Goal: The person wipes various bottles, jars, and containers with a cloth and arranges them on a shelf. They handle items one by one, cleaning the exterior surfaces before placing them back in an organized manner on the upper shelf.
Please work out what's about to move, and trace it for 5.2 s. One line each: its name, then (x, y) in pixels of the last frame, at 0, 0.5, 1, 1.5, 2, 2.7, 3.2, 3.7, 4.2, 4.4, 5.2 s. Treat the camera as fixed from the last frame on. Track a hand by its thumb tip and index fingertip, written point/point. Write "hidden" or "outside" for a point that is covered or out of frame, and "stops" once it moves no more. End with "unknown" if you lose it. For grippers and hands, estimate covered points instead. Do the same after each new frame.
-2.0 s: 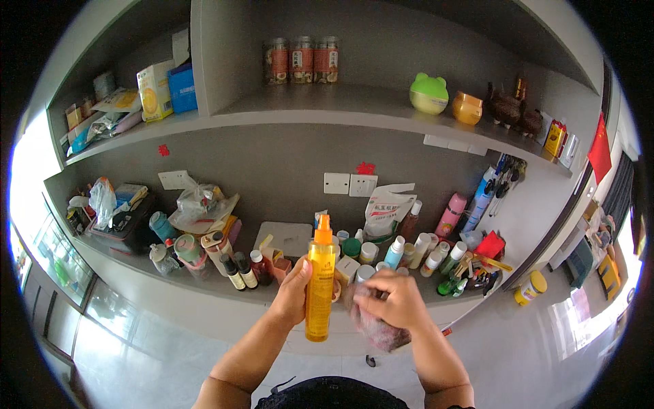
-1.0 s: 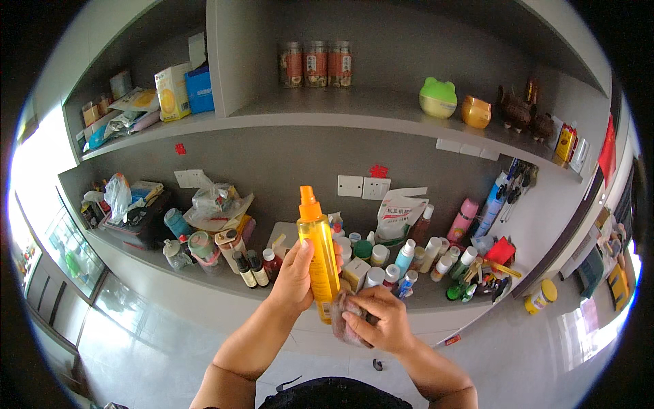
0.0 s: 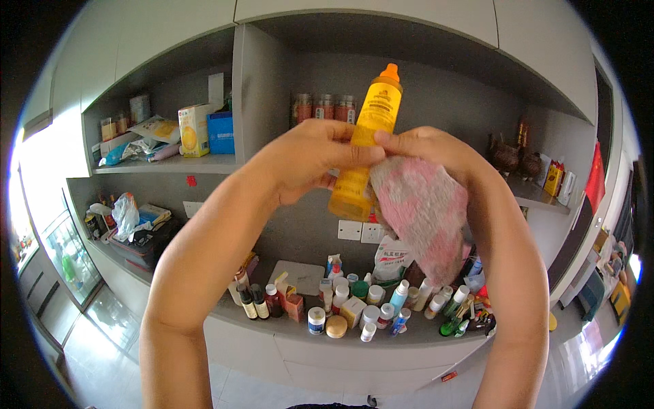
yellow spray bottle with orange cap: (367, 145) (357, 107) (341, 103) (302, 100) (297, 93) (301, 119) stops
pink and grey cloth: (421, 213) (397, 205) (395, 214) (394, 215) (391, 215) (417, 250) (429, 356) (443, 334) (402, 349) (408, 334) (400, 353)
blue tube with silver cap: (401, 321) (401, 321) (401, 321) (401, 321) (401, 321) (401, 321) (400, 319) (406, 331) (388, 349) (385, 345) (372, 338)
left hand: (378, 156)/(375, 148) (367, 116)/(359, 109) (346, 119)/(340, 108) (307, 118)/(297, 108) (309, 123)/(296, 110) (354, 234)/(359, 218) (404, 327)/(395, 310) (410, 340)/(408, 321) (391, 359)/(393, 339) (390, 357)/(390, 338) (372, 315)/(379, 315)
right hand: (375, 140)/(376, 165) (378, 151)/(378, 149) (379, 164)/(381, 157) (379, 169)/(378, 163) (379, 166)/(379, 164) (408, 198)/(411, 188) (438, 333)/(440, 330) (457, 315)/(460, 312) (407, 332)/(410, 327) (405, 333)/(411, 326) (393, 341)/(395, 326)

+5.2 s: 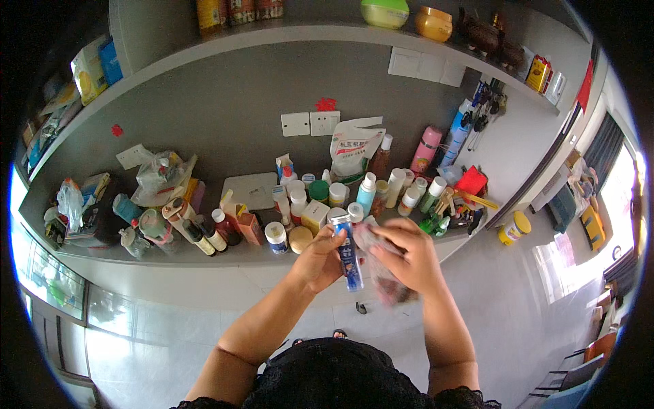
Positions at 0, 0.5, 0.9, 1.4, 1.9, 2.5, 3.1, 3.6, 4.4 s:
pink and grey cloth: (384, 270) (349, 235) (316, 273) (317, 242) (323, 270) (351, 285) (392, 289) (421, 283) (409, 273)
blue tube with silver cap: (346, 253) (334, 248) (306, 240) (311, 248) (288, 228) (298, 226) (367, 242) (400, 214) (402, 214)
left hand: (341, 224)/(349, 222) (315, 218)/(337, 215) (282, 215)/(315, 210) (281, 212)/(318, 208) (258, 196)/(286, 195) (262, 200)/(292, 191) (382, 243)/(363, 217) (407, 222)/(396, 203) (382, 198)/(361, 175)
right hand: (373, 256)/(372, 235) (351, 243)/(350, 219) (331, 300)/(314, 284) (319, 254)/(316, 232) (327, 278)/(321, 255) (337, 281)/(340, 262) (388, 276)/(395, 269) (424, 269)/(429, 267) (411, 260)/(415, 257)

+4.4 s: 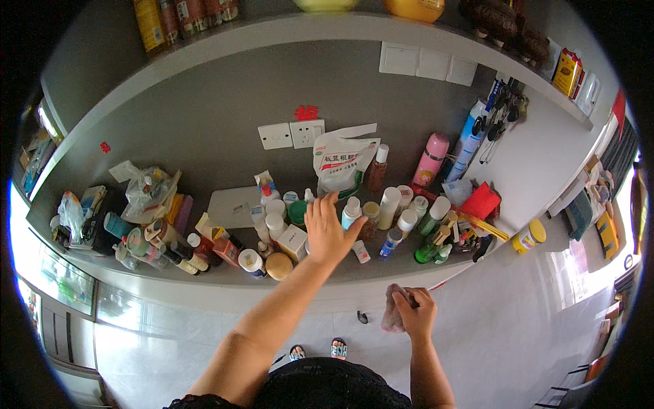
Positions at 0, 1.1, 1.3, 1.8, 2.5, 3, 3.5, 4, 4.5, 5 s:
pink and grey cloth: (394, 309) (366, 311) (334, 324) (304, 358) (300, 355) (300, 355) (312, 343) (337, 332) (321, 306) (290, 305)
light blue spray bottle with white cap: (350, 215) (286, 242) (285, 258) (304, 279) (294, 281) (297, 282) (302, 274) (282, 287) (298, 310) (287, 284)
left hand: (366, 224)/(341, 198) (259, 210)/(298, 207) (254, 233)/(292, 225) (269, 275)/(287, 244) (264, 284)/(279, 251) (269, 282)/(285, 249) (269, 275)/(286, 245) (273, 291)/(286, 264) (300, 324)/(307, 287) (298, 308)/(280, 276)
right hand: (397, 296)/(404, 290) (368, 296)/(376, 290) (325, 309)/(335, 298) (320, 335)/(295, 318) (307, 335)/(289, 317) (308, 335)/(290, 321) (300, 328)/(302, 314) (331, 309)/(341, 303) (315, 293)/(310, 269) (298, 303)/(291, 289)

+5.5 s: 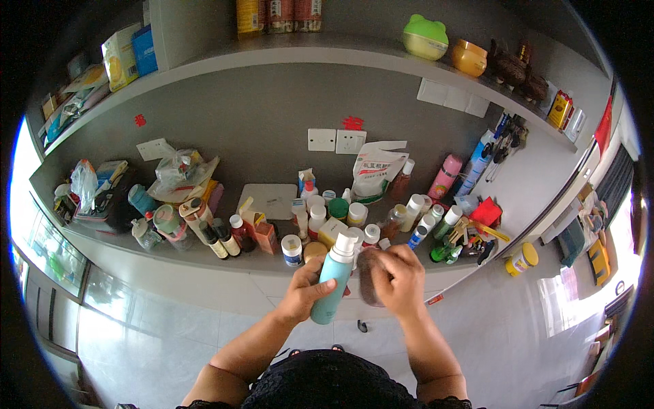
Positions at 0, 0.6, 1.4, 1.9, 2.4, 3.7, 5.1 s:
pink and grey cloth: (369, 277) (338, 263) (331, 321) (336, 269) (347, 264) (350, 185) (319, 42)
light blue spray bottle with white cap: (334, 277) (326, 265) (303, 256) (321, 272) (325, 269) (221, 79) outside
left hand: (335, 280)/(342, 261) (309, 246)/(334, 249) (289, 242)/(315, 243) (323, 266)/(321, 245) (313, 272)/(325, 244) (232, 57)/(210, 42) (242, 4)/outside
right hand: (375, 263)/(373, 250) (336, 285)/(329, 272) (333, 296)/(330, 285) (338, 258)/(338, 243) (345, 255)/(345, 240) (323, 151)/(340, 118) outside

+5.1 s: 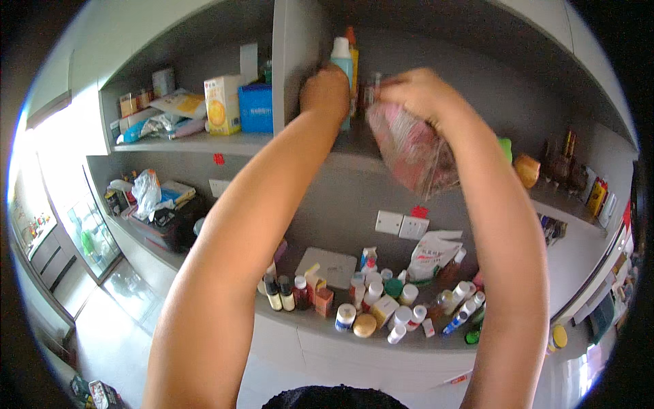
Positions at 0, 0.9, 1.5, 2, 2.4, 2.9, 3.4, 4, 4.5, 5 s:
pink and grey cloth: (413, 148) (465, 355) (410, 374) (401, 352) (375, 360) (374, 337) (384, 330) (364, 354) (392, 321) (360, 339)
light blue spray bottle with white cap: (342, 82) (336, 117) stops
small cream jar: (364, 329) (364, 329) (362, 329) (373, 350) (369, 353) (363, 358) (368, 352) (353, 334) (359, 341) (351, 326)
round tan jar lid: (365, 324) (365, 324) (364, 323) (380, 346) (377, 345) (373, 342) (368, 339) (354, 320) (360, 329) (354, 317)
left hand: (346, 89)/(331, 78) (373, 350)/(371, 341) (374, 336)/(352, 318) (387, 357)/(373, 331) (380, 376)/(367, 347) (375, 365)/(374, 340) (363, 351)/(372, 334) (340, 328)/(360, 323) (348, 344)/(360, 320) (339, 320)/(362, 317)
right hand: (377, 97)/(384, 92) (470, 330)/(469, 327) (413, 360)/(413, 358) (398, 355)/(403, 343) (379, 348)/(382, 335) (373, 350)/(380, 330) (388, 338)/(392, 323) (372, 367)/(371, 354) (389, 332)/(394, 314) (362, 359)/(357, 346)

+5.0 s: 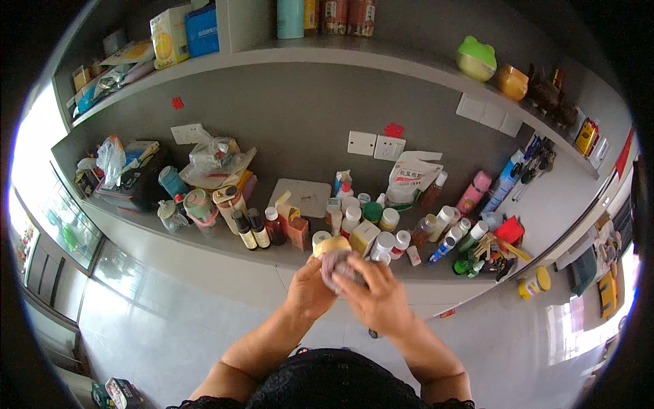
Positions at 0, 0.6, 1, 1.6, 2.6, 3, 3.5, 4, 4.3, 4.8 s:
pink and grey cloth: (339, 270) (347, 250) (386, 297) (373, 311) (377, 321) (387, 322) (383, 319) (354, 317) (387, 298) (378, 308)
small cream jar: (329, 256) (323, 246) (322, 260) (342, 278) (346, 288) (344, 285) (344, 279) (335, 263) (347, 284) (354, 296)
round tan jar lid: (331, 245) (323, 234) (336, 256) (358, 274) (362, 285) (380, 281) (378, 278) (340, 299) (325, 317) (331, 331)
left hand: (315, 250)/(340, 245) (314, 245)/(326, 227) (342, 276)/(313, 238) (360, 294)/(343, 258) (360, 308)/(349, 269) (342, 311)/(341, 264) (339, 292)/(343, 260) (318, 267)/(345, 260) (333, 291)/(350, 271) (359, 310)/(362, 278)
right hand: (345, 293)/(337, 278) (347, 278)/(348, 260) (357, 286)/(388, 277) (349, 295)/(369, 254) (362, 307)/(367, 261) (381, 307)/(379, 259) (374, 300)/(381, 260) (337, 324)/(350, 282) (382, 280)/(382, 272) (374, 290)/(375, 283)

